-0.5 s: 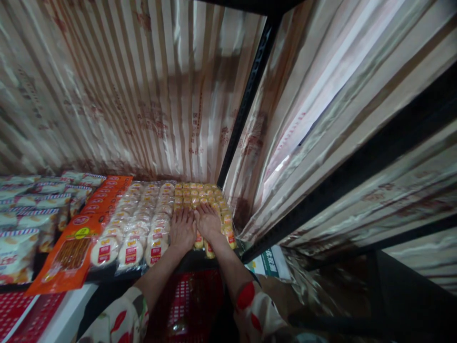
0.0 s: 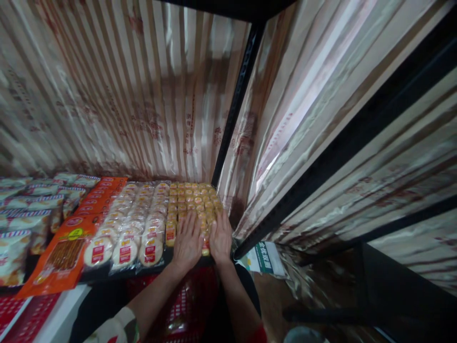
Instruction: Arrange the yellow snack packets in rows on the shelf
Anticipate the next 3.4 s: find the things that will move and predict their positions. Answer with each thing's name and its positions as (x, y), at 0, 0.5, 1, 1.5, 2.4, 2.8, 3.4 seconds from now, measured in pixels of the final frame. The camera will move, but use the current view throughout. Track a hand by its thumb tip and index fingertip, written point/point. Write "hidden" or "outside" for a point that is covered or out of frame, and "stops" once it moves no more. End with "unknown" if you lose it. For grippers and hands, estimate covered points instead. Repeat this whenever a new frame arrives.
left hand: (200, 234)/(200, 219) (208, 253)/(211, 236) (207, 251)/(212, 235) (207, 250)/(213, 233) (208, 247)/(212, 232) (209, 247)/(213, 233) (204, 266)/(209, 247)
right hand: (214, 223)/(217, 211) (216, 244)/(219, 230) (215, 243)/(220, 229) (217, 243)/(220, 229) (214, 244)/(220, 229) (213, 243)/(220, 229) (216, 246)/(219, 231)

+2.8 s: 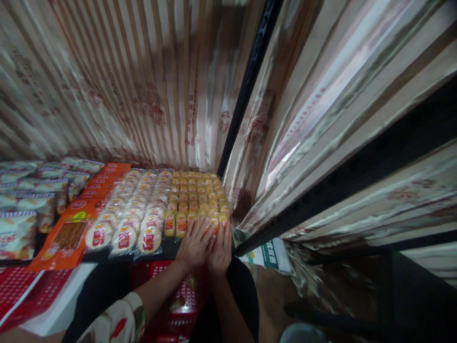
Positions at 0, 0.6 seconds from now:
left hand: (209, 241)/(214, 226) (203, 259)/(209, 241)

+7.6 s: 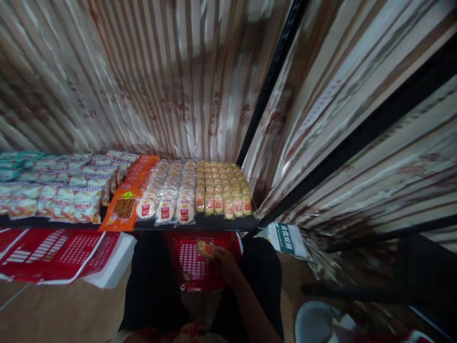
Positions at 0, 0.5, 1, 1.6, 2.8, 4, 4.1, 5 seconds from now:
yellow snack packet with red label: hidden (212, 242) (211, 236) (214, 222) (217, 211) stops

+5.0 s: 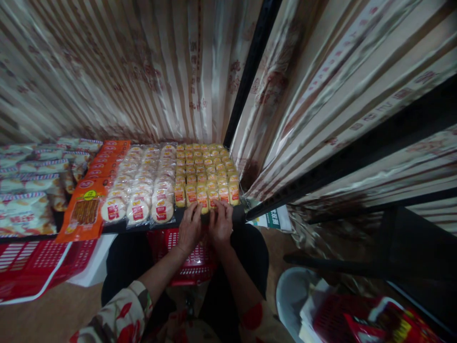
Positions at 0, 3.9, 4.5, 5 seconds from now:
left hand: (197, 217)/(202, 205) (176, 248)/(179, 244) (173, 251)/(174, 242) (176, 249)/(179, 242)
right hand: (214, 210)/(213, 201) (176, 251)/(176, 251) (188, 252)/(184, 240) unknown

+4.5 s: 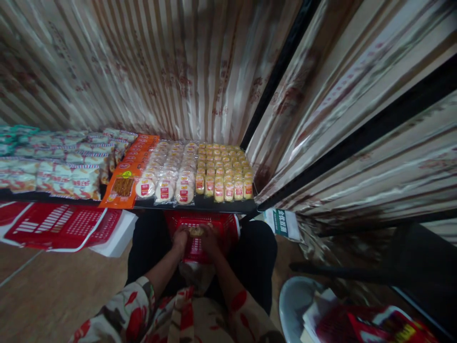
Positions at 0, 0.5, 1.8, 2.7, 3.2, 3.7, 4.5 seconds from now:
yellow snack packet with red label: (196, 232) (201, 231) (204, 230) (202, 225) (207, 224) (208, 205) (208, 196)
left hand: (188, 233)/(189, 227) (191, 231)/(194, 226) (196, 228)/(197, 225) (203, 226)/(199, 222) (206, 221)/(201, 217) (204, 208)/(203, 199) (205, 196)/(204, 189)

